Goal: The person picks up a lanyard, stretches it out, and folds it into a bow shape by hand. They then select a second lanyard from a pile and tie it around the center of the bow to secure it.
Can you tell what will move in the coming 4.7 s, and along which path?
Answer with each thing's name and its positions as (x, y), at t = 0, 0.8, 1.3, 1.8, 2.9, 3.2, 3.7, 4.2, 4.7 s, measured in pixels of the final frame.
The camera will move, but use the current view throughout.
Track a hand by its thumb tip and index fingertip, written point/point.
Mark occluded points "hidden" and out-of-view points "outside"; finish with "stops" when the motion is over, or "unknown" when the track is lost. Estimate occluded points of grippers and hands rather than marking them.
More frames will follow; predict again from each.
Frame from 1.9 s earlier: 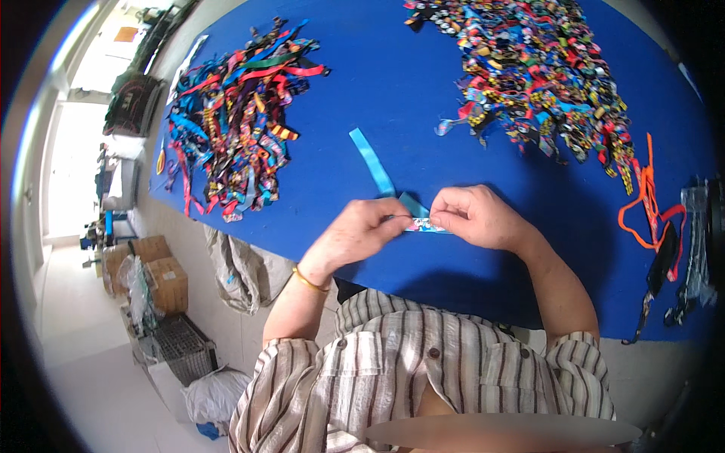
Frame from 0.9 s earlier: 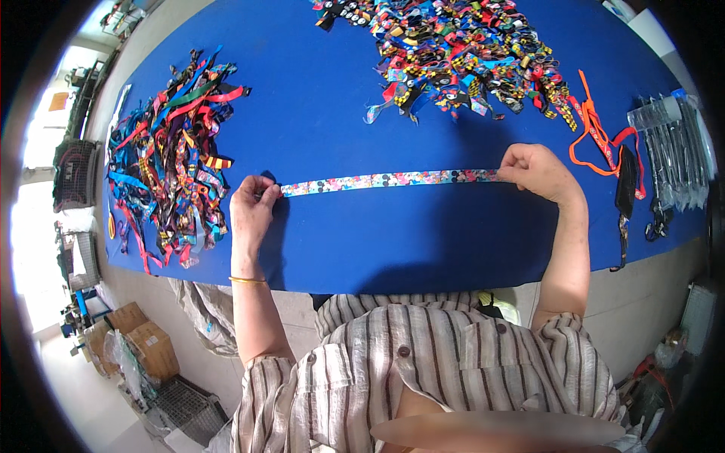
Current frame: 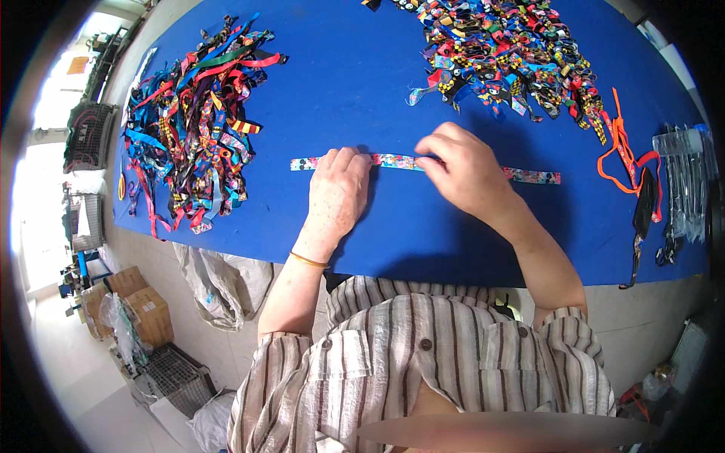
light blue patterned lanyard ribbon: (417, 163) (431, 146) (436, 159) (431, 160) (410, 155) (412, 148) (413, 144) (424, 148) (423, 151)
left hand: (366, 169)/(366, 159) (408, 130)/(414, 130) (417, 139)/(420, 140) (423, 150)/(422, 147) (393, 129)/(396, 131) (377, 120)/(388, 124) (379, 125)/(388, 122) (403, 143)/(412, 136) (414, 151)/(423, 152)
right hand: (424, 161)/(430, 155) (437, 135)/(419, 124) (431, 142)/(430, 137) (433, 141)/(438, 143) (416, 172)/(417, 167) (415, 173)/(416, 153) (433, 139)/(434, 145) (438, 136)/(426, 149) (435, 143)/(430, 155)

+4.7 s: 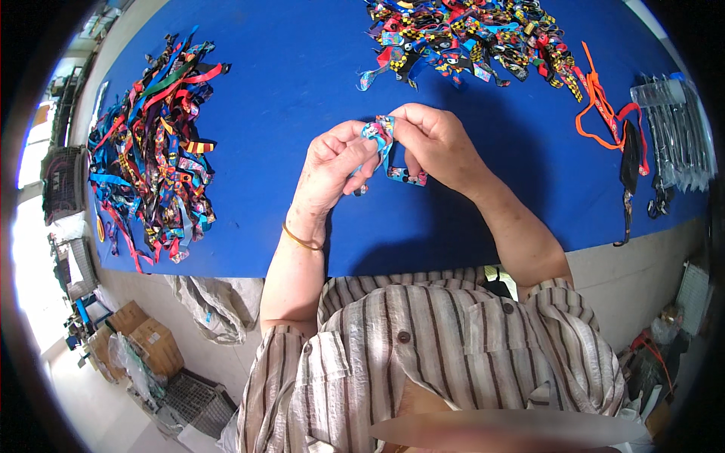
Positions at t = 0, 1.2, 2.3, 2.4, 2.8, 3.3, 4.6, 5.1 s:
light blue patterned lanyard ribbon: (382, 138) (362, 135) (374, 153) (373, 153) (371, 148) (384, 137) (386, 118) (378, 118)
left hand: (371, 139)/(382, 138) (318, 117)/(335, 111) (344, 117)/(356, 128) (346, 117)/(360, 128) (358, 122)/(373, 133) (377, 119)/(380, 123) (352, 84)/(364, 87) (353, 90)/(368, 96)
right hand: (392, 127)/(390, 140) (399, 107)/(395, 113) (382, 127)/(383, 125) (383, 128)/(384, 125) (377, 135)/(380, 131) (394, 108)/(383, 119) (406, 94)/(403, 103) (400, 104)/(397, 114)

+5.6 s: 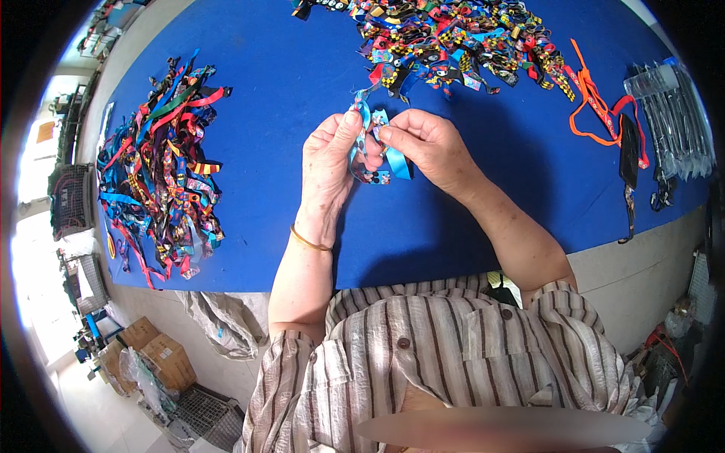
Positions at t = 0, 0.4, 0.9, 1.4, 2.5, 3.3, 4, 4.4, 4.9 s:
light blue patterned lanyard ribbon: (372, 129) (371, 131) (376, 145) (377, 142) (384, 149) (377, 146) (378, 142) stops
left hand: (351, 112)/(364, 126) (347, 112)/(366, 123) (345, 118)/(360, 124) (340, 118)/(359, 121) (390, 145)/(382, 137) (371, 131)/(369, 134) (380, 151)/(360, 148) (385, 154)/(367, 150) (387, 146)/(370, 151)
right hand: (383, 133)/(383, 139) (382, 133)/(382, 138) (387, 127)/(387, 134) (394, 118)/(390, 130) (394, 146)/(397, 149) (389, 145)/(391, 138) (394, 145)/(386, 127) stops

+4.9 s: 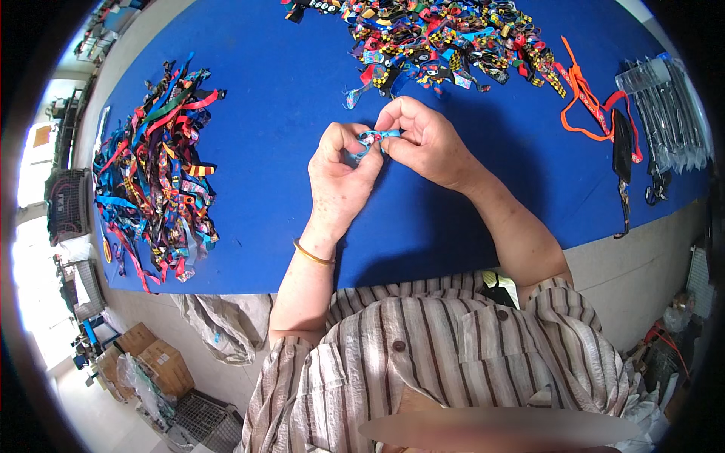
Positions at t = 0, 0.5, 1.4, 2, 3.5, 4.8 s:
light blue patterned lanyard ribbon: (372, 138) (381, 145) (384, 120) (376, 123) (375, 136) (375, 131)
left hand: (378, 145)/(361, 150) (375, 148)/(364, 153) (367, 140)/(367, 133) (353, 140)/(354, 119) (376, 141)/(369, 126) (356, 128)/(361, 127)
right hand: (384, 145)/(378, 129) (386, 125)/(380, 140) (400, 106)/(400, 107) (394, 111)/(397, 111) (402, 112)/(401, 104) (387, 130)/(383, 124)

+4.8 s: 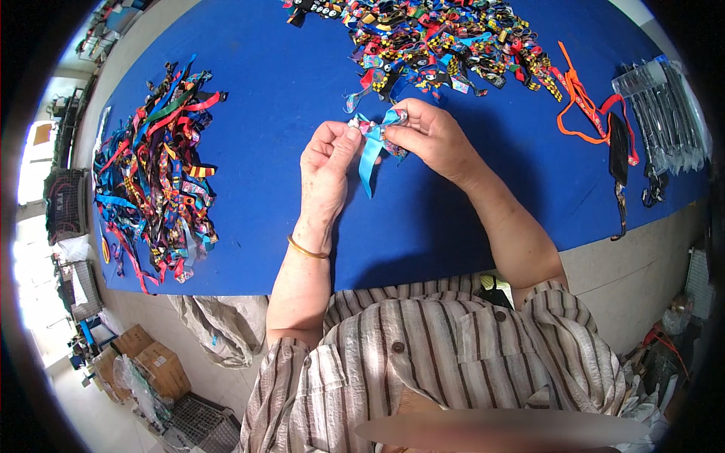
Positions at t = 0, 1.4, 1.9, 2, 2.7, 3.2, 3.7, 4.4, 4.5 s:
left hand: (356, 131)/(361, 130) (364, 134)/(366, 133) (366, 135)/(371, 136) (366, 136)/(371, 138) (368, 140)/(365, 136) (368, 140)/(362, 128) (376, 141)/(370, 126) (377, 144)/(378, 134) (377, 143)/(378, 135)

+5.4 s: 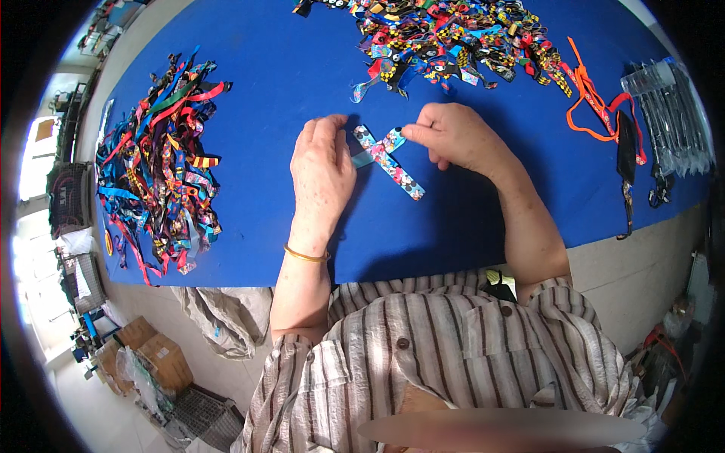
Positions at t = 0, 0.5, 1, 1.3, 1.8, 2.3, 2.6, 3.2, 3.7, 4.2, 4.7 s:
left hand: (341, 136)/(345, 121) (388, 187)/(380, 155) (391, 190)/(385, 157) (395, 191)/(386, 158) (392, 188)/(385, 155) (388, 185)/(378, 151) (385, 185)/(376, 149) (366, 185)/(368, 154) (378, 141)/(368, 124) (377, 141)/(377, 131) (377, 147)/(375, 138)
right hand: (404, 139)/(423, 147) (395, 141)/(411, 141) (381, 132)/(384, 118) (371, 137)/(370, 132) (391, 135)/(395, 121) (390, 139)/(394, 123) (385, 139)/(393, 125) (386, 143)/(394, 133) (387, 129)/(392, 124) (388, 131)/(391, 124) (385, 141)/(389, 140)

